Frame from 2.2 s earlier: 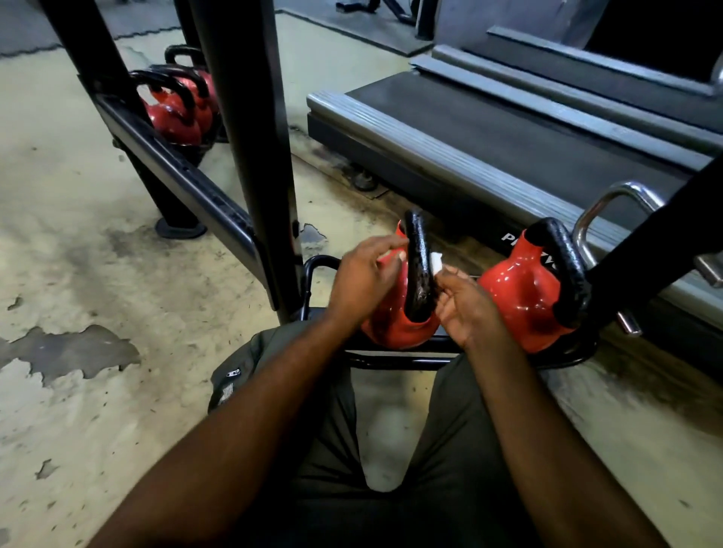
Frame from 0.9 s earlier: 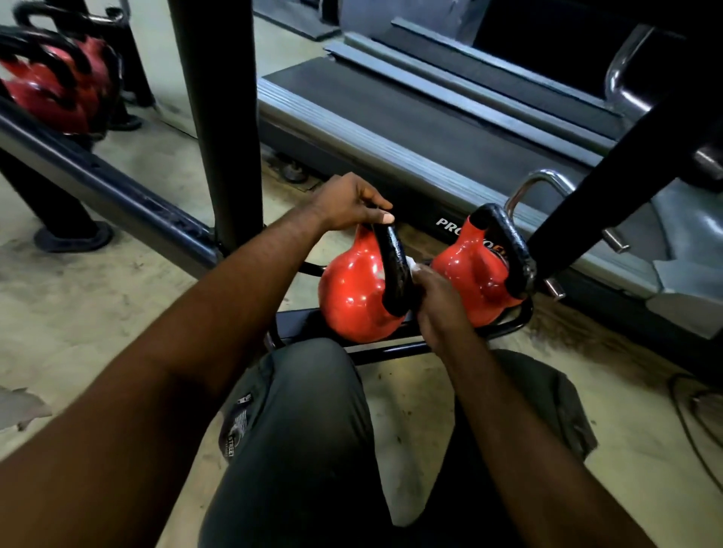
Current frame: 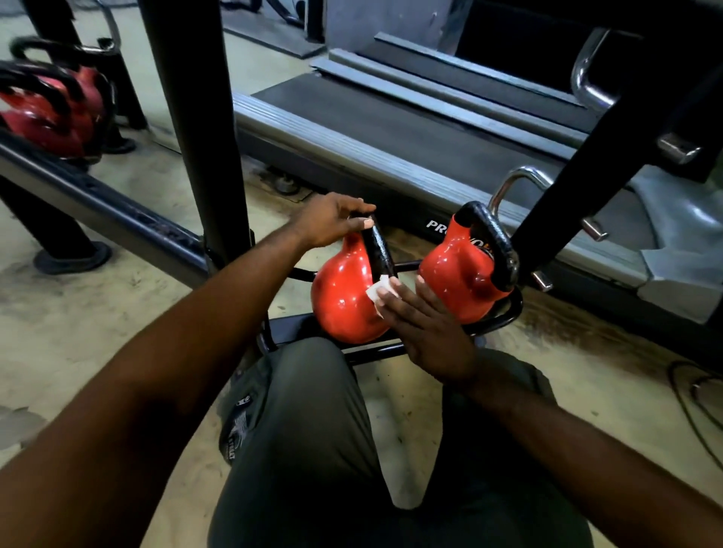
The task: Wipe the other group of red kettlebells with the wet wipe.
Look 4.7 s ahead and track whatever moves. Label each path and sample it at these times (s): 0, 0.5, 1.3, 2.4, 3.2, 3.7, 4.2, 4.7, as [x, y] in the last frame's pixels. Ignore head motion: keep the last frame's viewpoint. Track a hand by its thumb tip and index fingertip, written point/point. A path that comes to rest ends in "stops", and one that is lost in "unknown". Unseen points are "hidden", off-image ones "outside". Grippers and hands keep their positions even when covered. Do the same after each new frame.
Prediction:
white wet wipe: [378, 290] [397, 263] [380, 291] [416, 281] [500, 252] [520, 277] [509, 257] [525, 250]
left hand: [372, 226]/[375, 209] [380, 235]/[381, 221] [378, 234]/[379, 221] [419, 221]/[417, 213] [507, 225]/[500, 215] [506, 226]/[498, 215] [496, 220]/[496, 213] [497, 222]/[497, 214]
right hand: [401, 323]/[378, 299] [391, 266]/[376, 264] [379, 304]/[379, 304] [418, 287]/[420, 277] [496, 271]/[495, 266] [512, 289]/[522, 284] [512, 266]/[511, 268] [522, 260]/[518, 258]

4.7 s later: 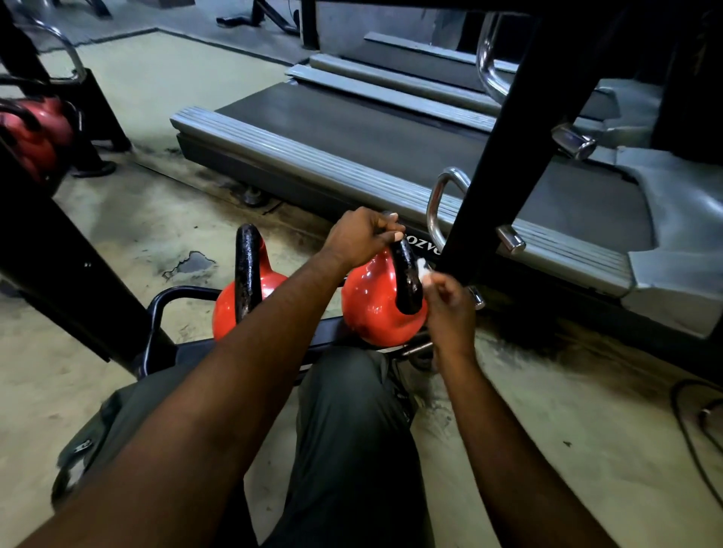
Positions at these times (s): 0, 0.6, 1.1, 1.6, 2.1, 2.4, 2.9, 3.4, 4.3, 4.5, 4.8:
white wet wipe: [423, 268] [407, 229] [384, 220] [379, 214] [373, 231] [373, 215] [384, 214] [396, 214] [402, 226] [403, 229] [405, 234]
left hand: [398, 235]/[402, 226] [402, 278]/[405, 266] [408, 286]/[409, 270] [403, 281]/[408, 268] [406, 262]/[406, 248] [406, 261]/[407, 247] [406, 289]/[408, 266] [406, 295]/[409, 271] [397, 320]/[411, 298] [398, 318]/[410, 297] [395, 308]/[409, 290]
right hand: [419, 279]/[415, 277] [406, 236]/[405, 239] [387, 225]/[388, 220] [386, 214]/[387, 215] [359, 219]/[363, 212] [372, 216]/[381, 214] [368, 217]/[370, 216] [391, 214]/[397, 224] [366, 239]/[372, 238] [384, 250]/[390, 246] [409, 247]/[406, 249]

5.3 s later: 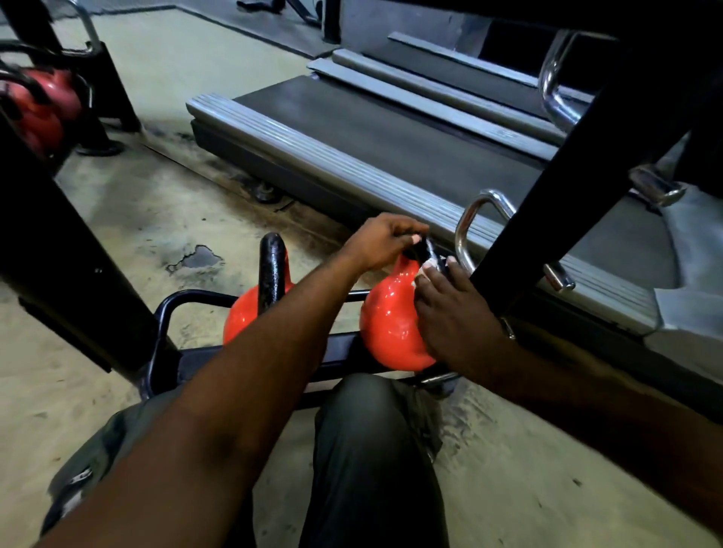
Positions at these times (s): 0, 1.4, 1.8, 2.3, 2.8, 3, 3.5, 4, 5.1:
white wet wipe: [428, 267] [416, 309] [415, 309] [418, 307] [453, 294] [458, 317] [422, 307] [456, 315] [455, 317]
left hand: [411, 242]/[421, 231] [430, 249]/[429, 232] [430, 249]/[428, 231] [429, 247]/[428, 233] [436, 263]/[439, 251] [434, 265]/[438, 250] stops
right hand: [421, 312]/[425, 296] [417, 362]/[420, 328] [433, 380]/[435, 332] [430, 324]/[430, 317] [439, 295]/[430, 288] [458, 322]/[443, 305] [425, 329]/[421, 324] [456, 324]/[452, 308] [452, 312]/[454, 306]

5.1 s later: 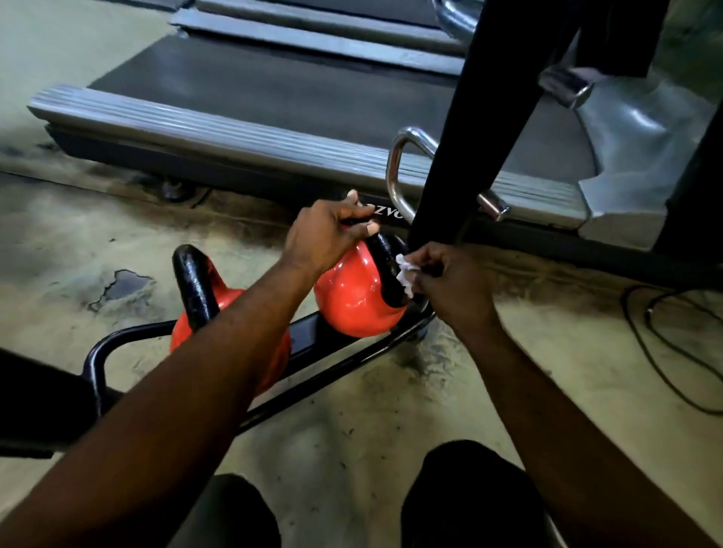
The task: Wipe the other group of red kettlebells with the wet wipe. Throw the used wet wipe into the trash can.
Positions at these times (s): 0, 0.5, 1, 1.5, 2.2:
white wet wipe: [406, 273] [488, 273] hidden hidden outside
left hand: [373, 228]/[368, 204] [417, 269]/[416, 270] unknown
right hand: [400, 272]/[401, 266] [521, 257]/[506, 248] unknown

